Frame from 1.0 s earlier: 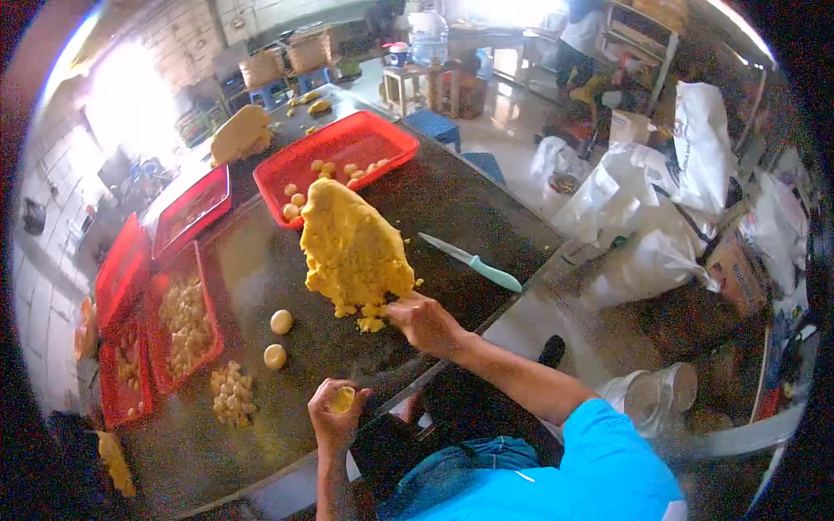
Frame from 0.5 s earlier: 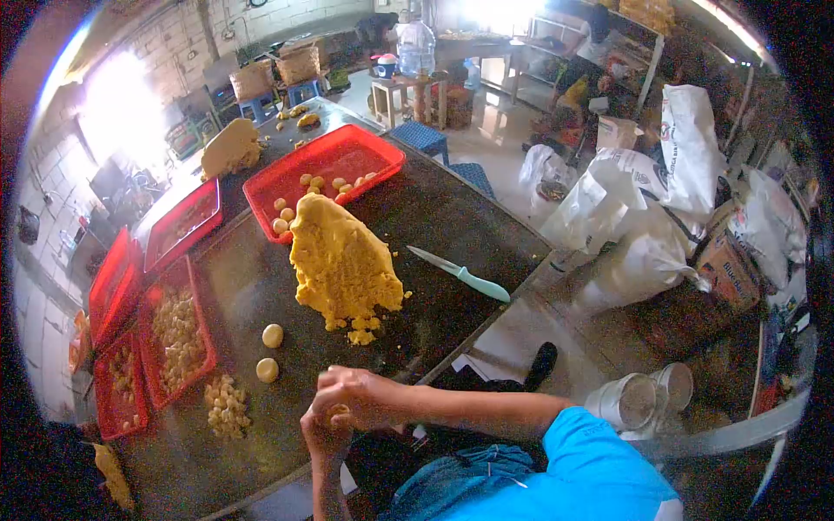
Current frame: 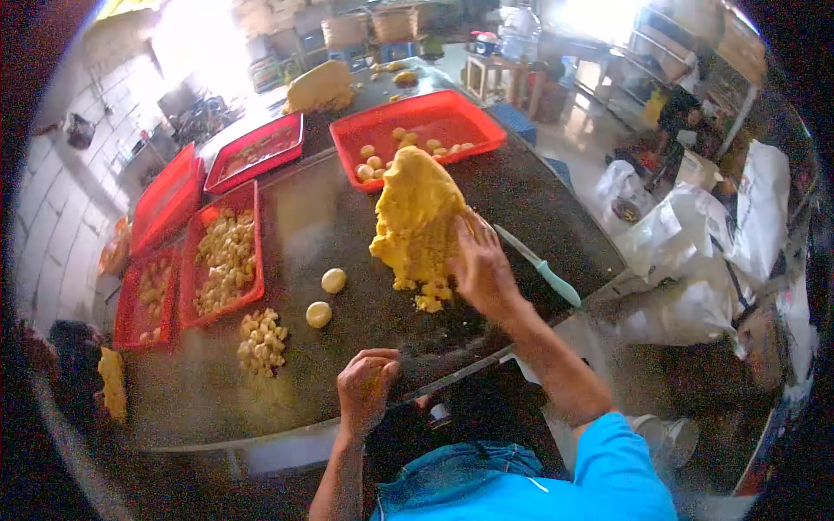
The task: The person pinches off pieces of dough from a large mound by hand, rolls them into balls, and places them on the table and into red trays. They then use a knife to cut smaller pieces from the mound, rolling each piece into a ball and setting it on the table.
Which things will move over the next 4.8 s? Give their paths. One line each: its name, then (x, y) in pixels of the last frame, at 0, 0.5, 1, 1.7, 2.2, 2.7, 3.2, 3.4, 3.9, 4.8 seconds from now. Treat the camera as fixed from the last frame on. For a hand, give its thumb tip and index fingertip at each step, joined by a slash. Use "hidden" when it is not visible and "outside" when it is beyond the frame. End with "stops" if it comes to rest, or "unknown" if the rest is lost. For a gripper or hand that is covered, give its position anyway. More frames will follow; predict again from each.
pale dough ball: (383, 381) (379, 382) (372, 374) (369, 378) (374, 386) (377, 400) (361, 392) (354, 389) (337, 355) (310, 295)
left hand: (398, 364)/(392, 363) (374, 357)/(390, 373) (403, 365)/(381, 363) (383, 366)/(354, 336) (375, 391)/(376, 385) (377, 403)/(366, 386) (407, 351)/(374, 308) (345, 333)/(344, 317) (316, 307)/(310, 294) (332, 372)/(328, 364)
right hand: (454, 254)/(457, 218) (468, 264)/(465, 251) (448, 320)/(445, 306) (441, 337)/(436, 322) (450, 322)/(443, 312) (450, 327)/(449, 316) (449, 326)/(448, 311) (450, 332)/(448, 312) (448, 331)/(445, 311) (457, 325)/(447, 318)

